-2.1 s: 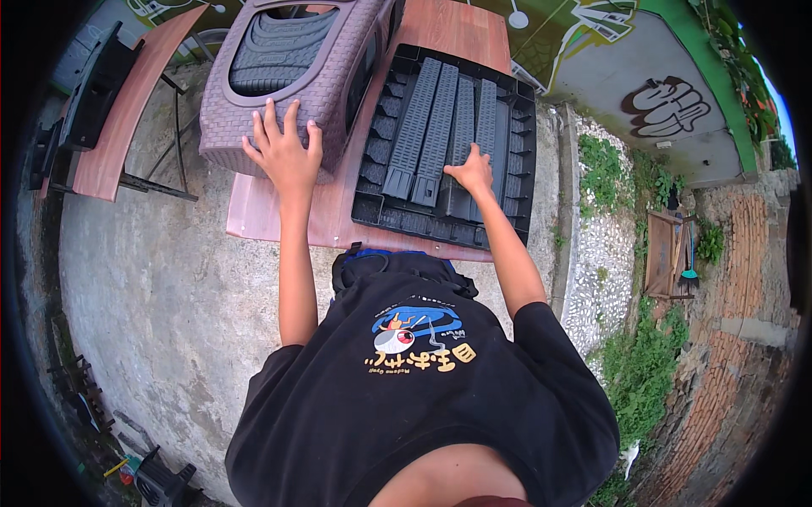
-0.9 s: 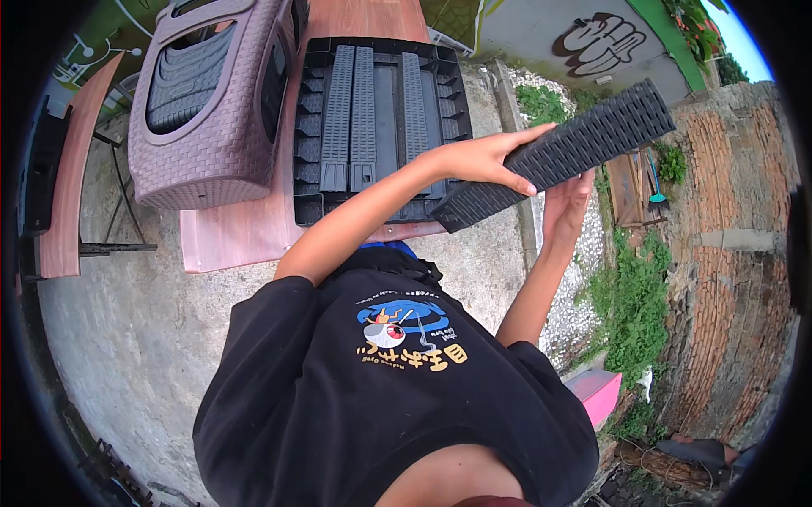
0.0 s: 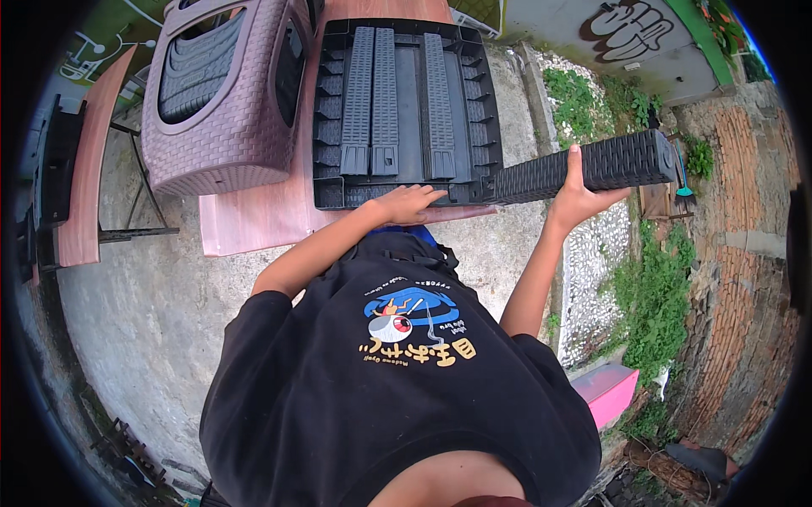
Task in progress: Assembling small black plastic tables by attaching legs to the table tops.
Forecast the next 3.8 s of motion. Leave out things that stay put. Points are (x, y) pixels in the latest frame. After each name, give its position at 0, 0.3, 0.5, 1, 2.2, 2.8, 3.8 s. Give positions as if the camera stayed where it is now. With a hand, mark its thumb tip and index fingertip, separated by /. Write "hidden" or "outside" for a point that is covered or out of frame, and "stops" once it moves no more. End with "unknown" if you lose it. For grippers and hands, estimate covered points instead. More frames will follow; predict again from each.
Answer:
black woven table leg: (577, 171) (576, 153) (574, 153) (567, 143) (560, 130) hidden hidden
left hand: (426, 219)/(445, 192) (429, 217)/(444, 189) (434, 211)/(446, 183) (608, 171)/(593, 89) (596, 145)/(580, 87) (558, 124)/(558, 90) (554, 184)/(540, 141)
right hand: (580, 146)/(622, 160) (567, 131)/(612, 138) (567, 131)/(608, 139) (548, 139)/(588, 135) (605, 47)/(594, 38) outside (618, 135)/(619, 133)

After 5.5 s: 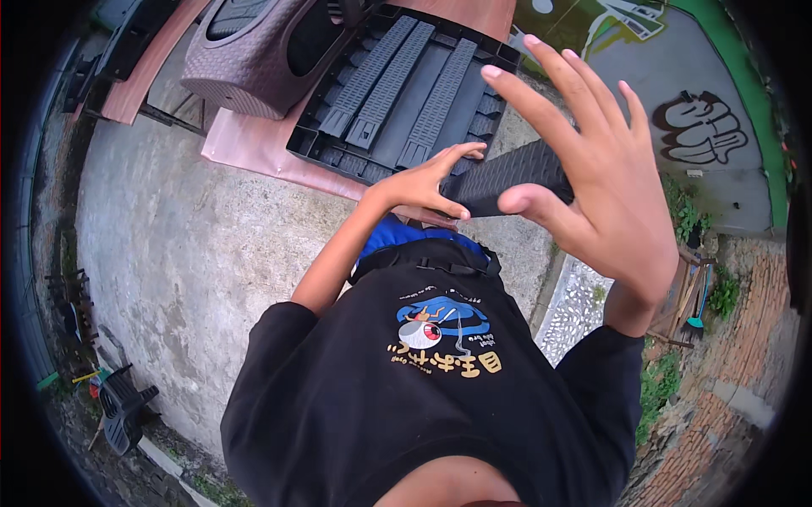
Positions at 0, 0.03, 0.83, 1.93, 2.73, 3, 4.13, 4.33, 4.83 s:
black woven table leg: (438, 104) (438, 104) (438, 104) (445, 91) (316, 37) (296, 15) (255, 73) (253, 80) (260, 84)
left hand: (472, 219)/(482, 150) (463, 215)/(474, 147) (418, 205)/(406, 202) (336, 169)/(342, 165) (324, 32)/(310, 9) (303, 25)/outside (276, 93)/(262, 61) (278, 100)/(260, 69) (281, 101)/(263, 70)
right hand: (491, 202)/(507, 82) (509, 210)/(527, 66) (565, 49)/(580, 35) (413, 133)/(450, 104) (309, 131)/(354, 76) (296, 123)/(334, 66) (293, 64)/(286, 38) (217, 14)/outside (369, 110)/(408, 91)

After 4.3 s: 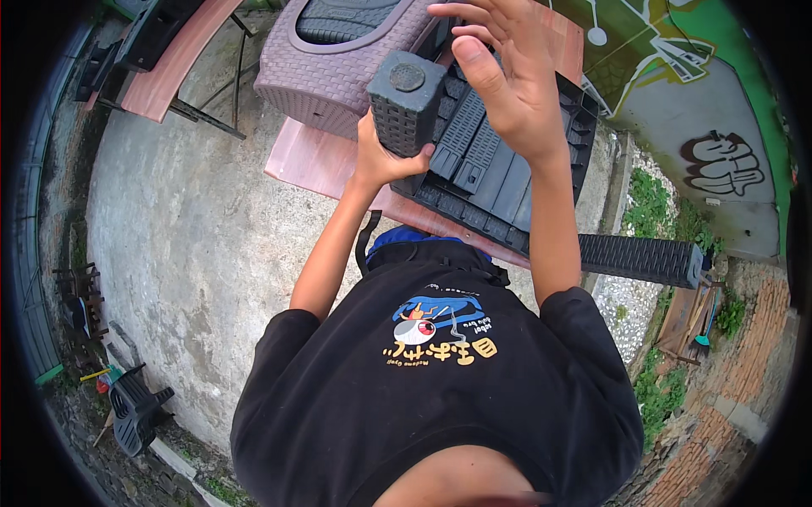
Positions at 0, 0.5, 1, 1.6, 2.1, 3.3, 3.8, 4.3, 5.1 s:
black woven table leg: (405, 117) (407, 122) (408, 136) stops
black woven table leg: (482, 146) (492, 121) (492, 121) (517, 120) (749, 167) (670, 91) (670, 87) (671, 94) (670, 98)
left hand: (435, 150)/(411, 104) (435, 150)/(409, 104) (438, 215)/(427, 197) (520, 162)/(490, 113) (666, 188)/(704, 121) (677, 300)/(695, 284) (676, 298)/(694, 286) (680, 300)/(693, 287) (664, 289)/(686, 272)
right hand: (465, 45)/outside (466, 148)/(499, 130) (458, 159)/(499, 141) (489, 198)/(511, 178) unknown

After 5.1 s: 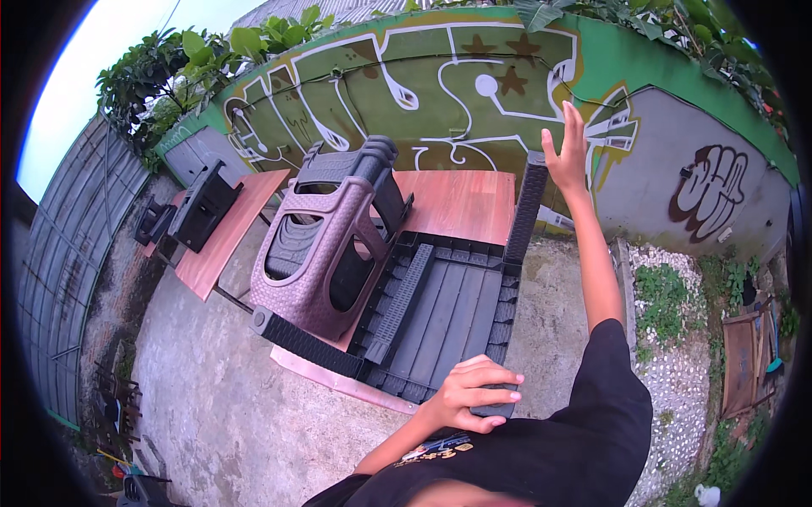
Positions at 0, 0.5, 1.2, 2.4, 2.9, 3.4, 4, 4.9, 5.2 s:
black woven table leg: (400, 304) (400, 304) (400, 304) (432, 297) (444, 271) (419, 228) (398, 189) (383, 194) (381, 198)
left hand: (502, 419)/(517, 396) (496, 420)/(510, 400) (431, 332)/(408, 298) (394, 335)/(413, 320) (404, 352)/(389, 304) (368, 366)/(366, 329) (279, 332)/(282, 315) (279, 333)/(283, 323) (278, 331)/(282, 322)
right hand: (541, 135)/(566, 107) (500, 161)/(511, 144) (548, 430)/(562, 421) (429, 283)/(430, 274) (373, 318)/(380, 264) (385, 217)/(420, 186) (376, 182)/(396, 160) (356, 161)/(381, 134) (353, 152)/(366, 130)

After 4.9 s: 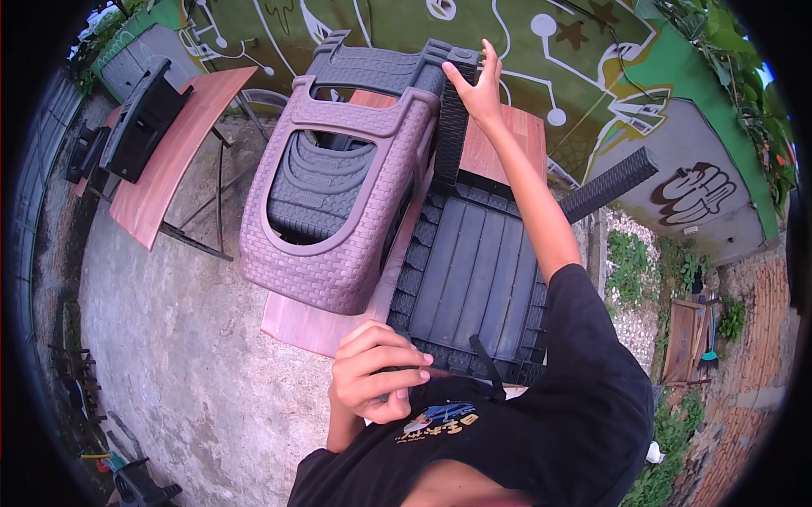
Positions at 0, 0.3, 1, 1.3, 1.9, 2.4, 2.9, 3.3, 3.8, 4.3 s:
black plastic table top: (476, 276) (476, 276) (476, 276) (476, 276) (479, 277) (480, 281) (481, 299) (473, 318) (469, 335) (503, 415)
black woven table leg: (603, 390) (603, 390) (603, 390) (603, 390) (592, 365) (595, 361) (595, 376) (591, 396) (586, 413) (691, 437)
black woven table leg: (387, 374) (387, 374) (387, 374) (387, 374) (368, 309) (391, 334) (393, 362) (378, 392) (370, 415) outside
black woven table leg: (606, 186) (606, 186) (606, 186) (606, 186) (601, 178) (598, 184) (598, 198) (594, 206) (589, 221) (595, 303)
black woven table leg: (453, 120) (453, 125) (456, 127) (462, 125) (456, 123) (455, 143) (453, 159) (434, 182) (421, 207) (452, 339)
left hand: (411, 383)/(425, 371) (407, 380)/(421, 370) (403, 374)/(410, 363) (400, 401)/(381, 344) (408, 353)/(397, 334) (415, 361)/(396, 333) (420, 386)/(401, 355) (415, 410)/(391, 381) (407, 419)/(383, 404) (436, 506)/(375, 480)
right hand: (442, 70)/(481, 46) (446, 58)/(462, 33) (458, 77)/(478, 52) (480, 223)/(492, 197) (524, 381)/(542, 371) (522, 367)/(539, 352) (523, 383)/(549, 366) (519, 398)/(546, 382) (518, 416)/(542, 403) (624, 453)/(641, 427)

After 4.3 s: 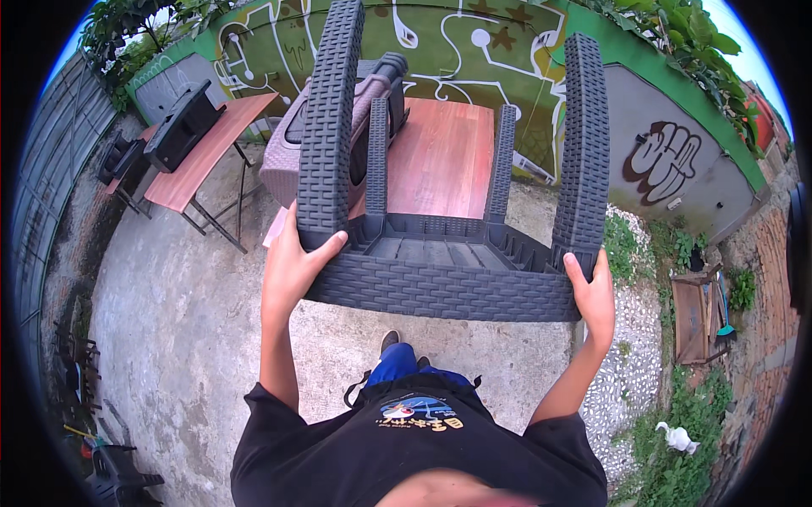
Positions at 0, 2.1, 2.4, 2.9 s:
black plastic table top: (441, 264) (267, 377) (176, 397) (112, 374)
black woven table leg: (582, 152) (100, 384) (64, 402) (59, 380)
black woven table leg: (326, 120) (116, 361) (98, 410) (105, 425)
left hand: (343, 237)/(305, 203) (171, 441)/(202, 444) (146, 471)/(145, 445) (134, 445)/(130, 429)
right hand: (567, 260)/(584, 247) (257, 208)/(250, 199) (141, 271)/(144, 264) (71, 296)/(73, 295)

